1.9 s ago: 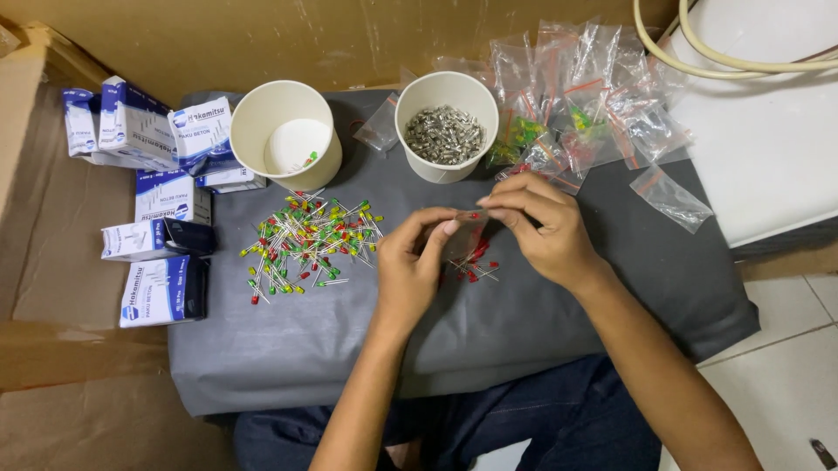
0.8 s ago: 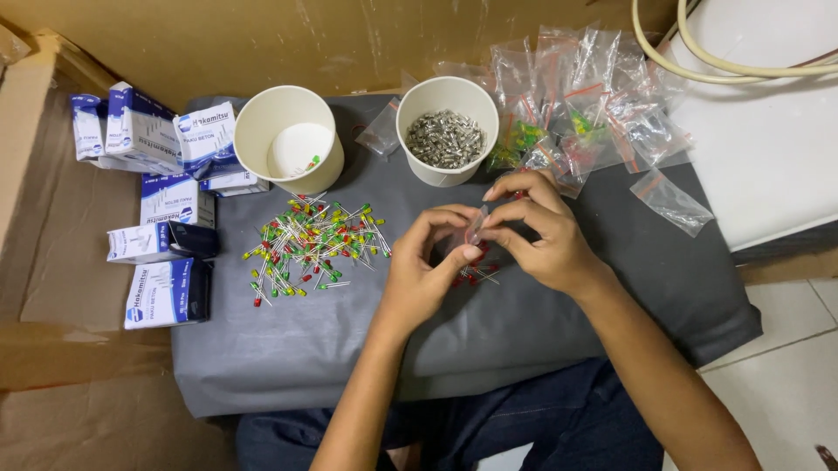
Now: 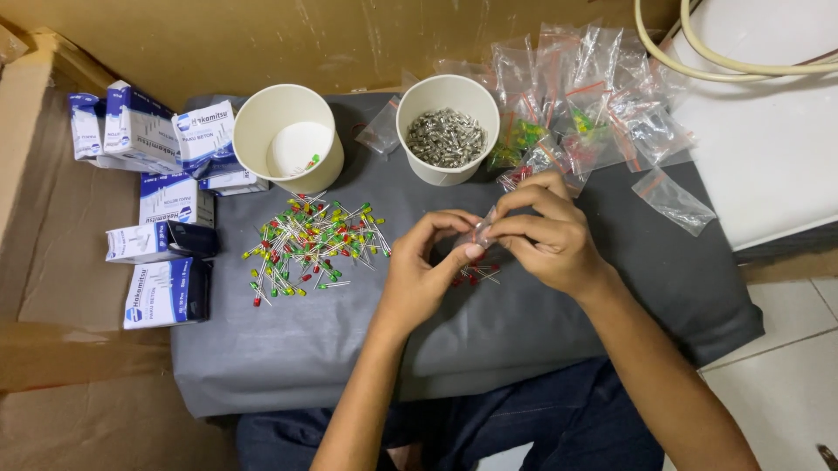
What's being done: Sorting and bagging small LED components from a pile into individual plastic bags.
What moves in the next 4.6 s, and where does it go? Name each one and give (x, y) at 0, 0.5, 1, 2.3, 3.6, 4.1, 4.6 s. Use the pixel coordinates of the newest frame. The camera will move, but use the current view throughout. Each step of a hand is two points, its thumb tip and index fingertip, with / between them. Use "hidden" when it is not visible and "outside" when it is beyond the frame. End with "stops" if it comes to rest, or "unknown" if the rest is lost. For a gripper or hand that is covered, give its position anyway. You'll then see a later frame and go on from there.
small clear zip bag: (475, 235) (468, 231) (464, 230) (448, 218) (464, 226) (437, 208) (439, 210)
left hand: (482, 246)/(470, 229) (484, 243)/(463, 214) (480, 242)/(471, 209) (455, 228)/(446, 201) (472, 239)/(464, 213) (442, 221)/(433, 197) (445, 222)/(436, 199)
right hand: (485, 225)/(484, 234) (480, 229)/(481, 234) (480, 231)/(473, 238) (482, 246)/(479, 245) (500, 206)/(496, 196) (482, 253)/(481, 241) (485, 232)/(486, 230)

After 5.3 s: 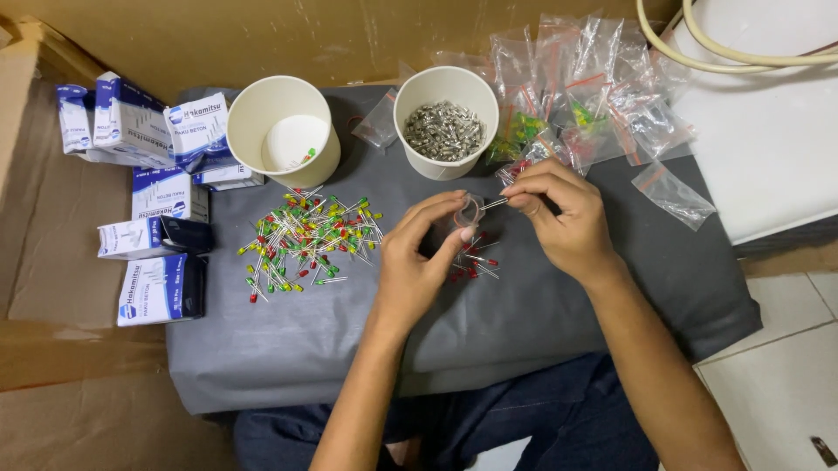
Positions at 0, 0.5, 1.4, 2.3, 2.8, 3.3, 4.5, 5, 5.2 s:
small clear zip bag: (462, 216) (452, 195) (451, 210) (462, 216) (459, 213) (442, 202) (452, 208) (442, 202) (453, 209)
red LED: hidden hidden hidden hidden hidden hidden hidden (478, 235) (488, 201)
left hand: (472, 230)/(465, 203) (462, 207)/(450, 182) (462, 221)/(449, 197) (471, 229)/(462, 203) (467, 227)/(456, 201) (449, 216)/(439, 191) (459, 221)/(449, 197) (448, 215)/(438, 193) (461, 222)/(450, 197)
right hand: (507, 192)/(502, 192) (500, 198)/(504, 180) (506, 194)/(505, 195) (497, 202)/(499, 191) (501, 197)/(500, 194) (483, 228)/(478, 222) (485, 222)/(481, 211) (480, 233)/(478, 234) (499, 200)/(488, 200)

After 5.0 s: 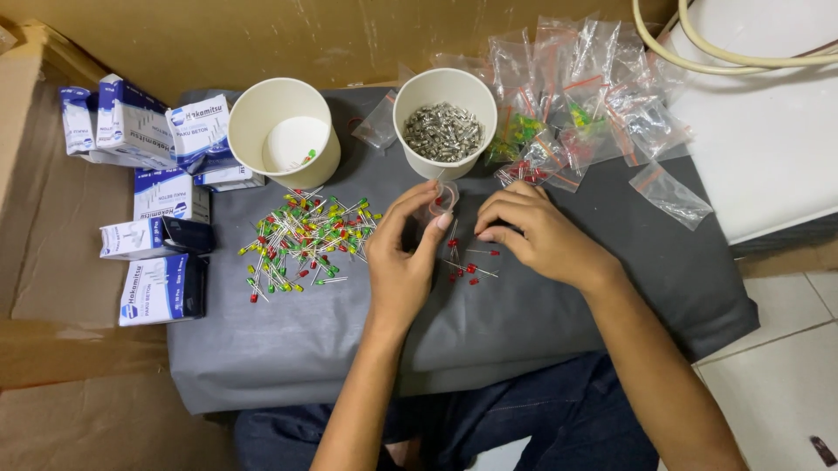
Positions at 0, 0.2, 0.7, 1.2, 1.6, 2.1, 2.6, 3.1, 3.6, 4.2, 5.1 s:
small clear zip bag: (441, 203) (452, 210) (465, 220) (449, 209) (448, 206) (465, 219) (466, 219) (439, 202) (443, 202) (465, 223) (450, 209)
red LED: (477, 235) (486, 202) (490, 214) hidden hidden hidden hidden hidden hidden hidden hidden
red LED: (488, 253) (488, 253) (488, 253) (488, 253) (478, 231) (491, 211) hidden hidden hidden hidden hidden
red LED: (477, 270) (477, 270) (477, 270) (477, 270) (477, 270) (477, 270) (477, 270) (473, 270) (473, 234) (484, 215) hidden
left hand: (447, 216)/(437, 194) (460, 223)/(449, 198) (476, 233)/(468, 209) (458, 221)/(446, 199) (458, 220)/(445, 196) (477, 233)/(467, 209) (477, 232)/(469, 208) (448, 215)/(436, 194) (452, 215)/(438, 195) (478, 235)/(469, 208) (459, 220)/(447, 199)
right hand: (479, 234)/(477, 235) (497, 201)/(487, 201) (490, 209)/(500, 205) (485, 233)/(481, 219) (486, 230)/(487, 228) (495, 207)/(497, 204) (501, 201)/(495, 190) (474, 277)/(470, 254) (480, 233)/(476, 232) (491, 214)/(491, 210) (475, 247)/(474, 244)

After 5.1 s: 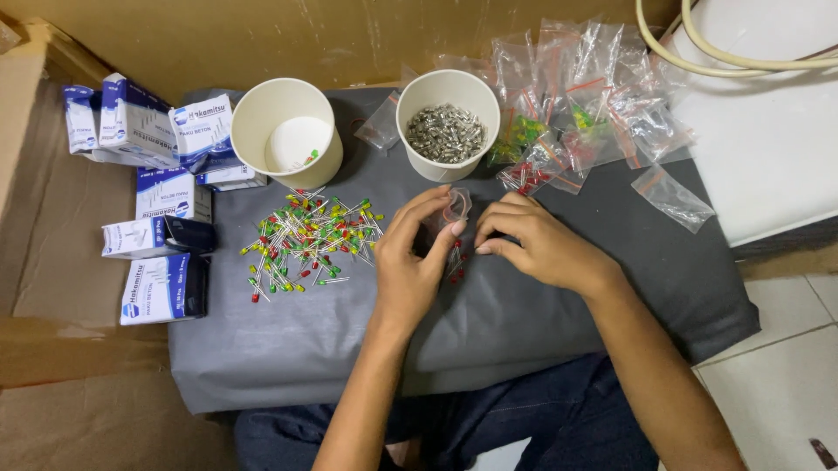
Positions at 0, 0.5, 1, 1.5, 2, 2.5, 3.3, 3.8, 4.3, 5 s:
red LED: (473, 250) (473, 239) (474, 239) (500, 209) (475, 211) hidden hidden hidden hidden hidden
red LED: hidden hidden hidden hidden hidden hidden (460, 257) (461, 245) (491, 205) hidden
right hand: (476, 248)/(475, 246) (480, 242)/(473, 242) (478, 235)/(476, 239) (503, 201)/(498, 203) (487, 198)/(480, 199) (487, 198)/(488, 198) (464, 256)/(466, 245) (470, 240)/(470, 241) (498, 202)/(504, 192) (474, 233)/(474, 224)

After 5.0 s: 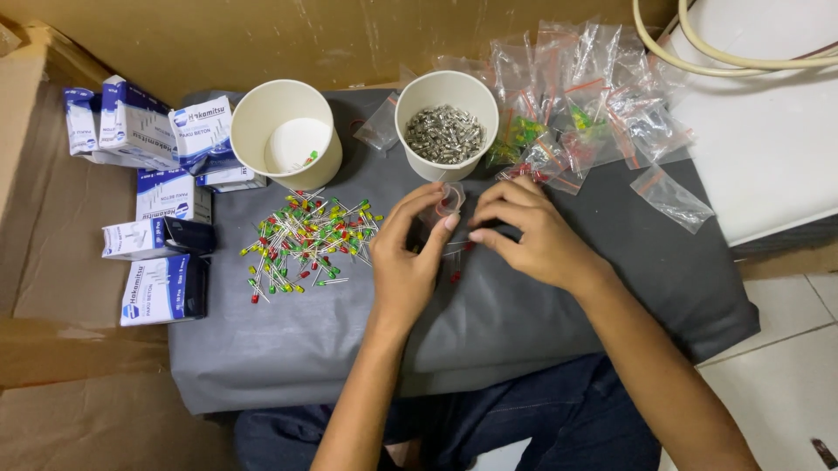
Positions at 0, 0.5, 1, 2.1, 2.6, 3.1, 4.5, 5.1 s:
small clear zip bag: (446, 204) (445, 205) (464, 219) (443, 204) (443, 204) (462, 219) (432, 199) (461, 218)
red LED: (466, 242) (472, 215) (483, 207) hidden hidden hidden hidden hidden
red LED: hidden hidden hidden (465, 245) (470, 227) (486, 209) hidden hidden
red LED: hidden hidden hidden hidden hidden hidden (468, 231) (491, 203)
left hand: (456, 217)/(444, 196) (454, 216)/(442, 195) (476, 232)/(465, 206) (453, 216)/(438, 195) (452, 216)/(439, 196) (474, 233)/(463, 208) (441, 212)/(428, 193) (472, 231)/(460, 207)
right hand: (473, 233)/(473, 223) (483, 211)/(481, 212) (494, 201)/(490, 197) (477, 235)/(478, 233) (479, 218)/(480, 220) (498, 196)/(494, 197) (479, 224)/(479, 228) (502, 197)/(515, 187)

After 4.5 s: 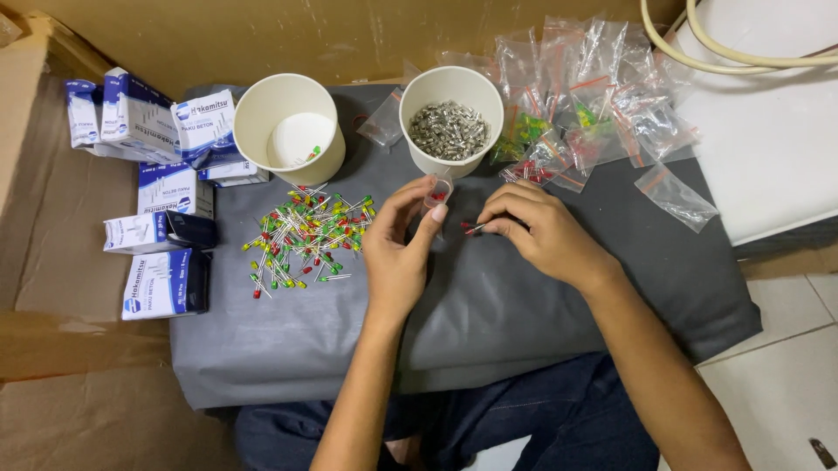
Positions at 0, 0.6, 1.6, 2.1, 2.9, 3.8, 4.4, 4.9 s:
small clear zip bag: (436, 195) (465, 214) (427, 194) (460, 210) (474, 211) (475, 220) stops
red LED: (471, 228) (495, 200) hidden hidden hidden hidden hidden hidden
red LED: hidden hidden (455, 247) (497, 195) hidden hidden hidden hidden
left hand: (445, 209)/(432, 189) (476, 228)/(464, 204) (439, 205)/(426, 186) (472, 222)/(459, 200) (463, 220)/(473, 201) (494, 243)/(476, 196) (471, 223)/(476, 223) (474, 226)/(470, 203)
right hand: (483, 221)/(483, 225) (506, 194)/(519, 184) (467, 244)/(466, 239) (513, 187)/(512, 189) (490, 208)/(489, 178) (492, 214)/(507, 212) (487, 211)/(490, 212) (487, 213)/(489, 216)

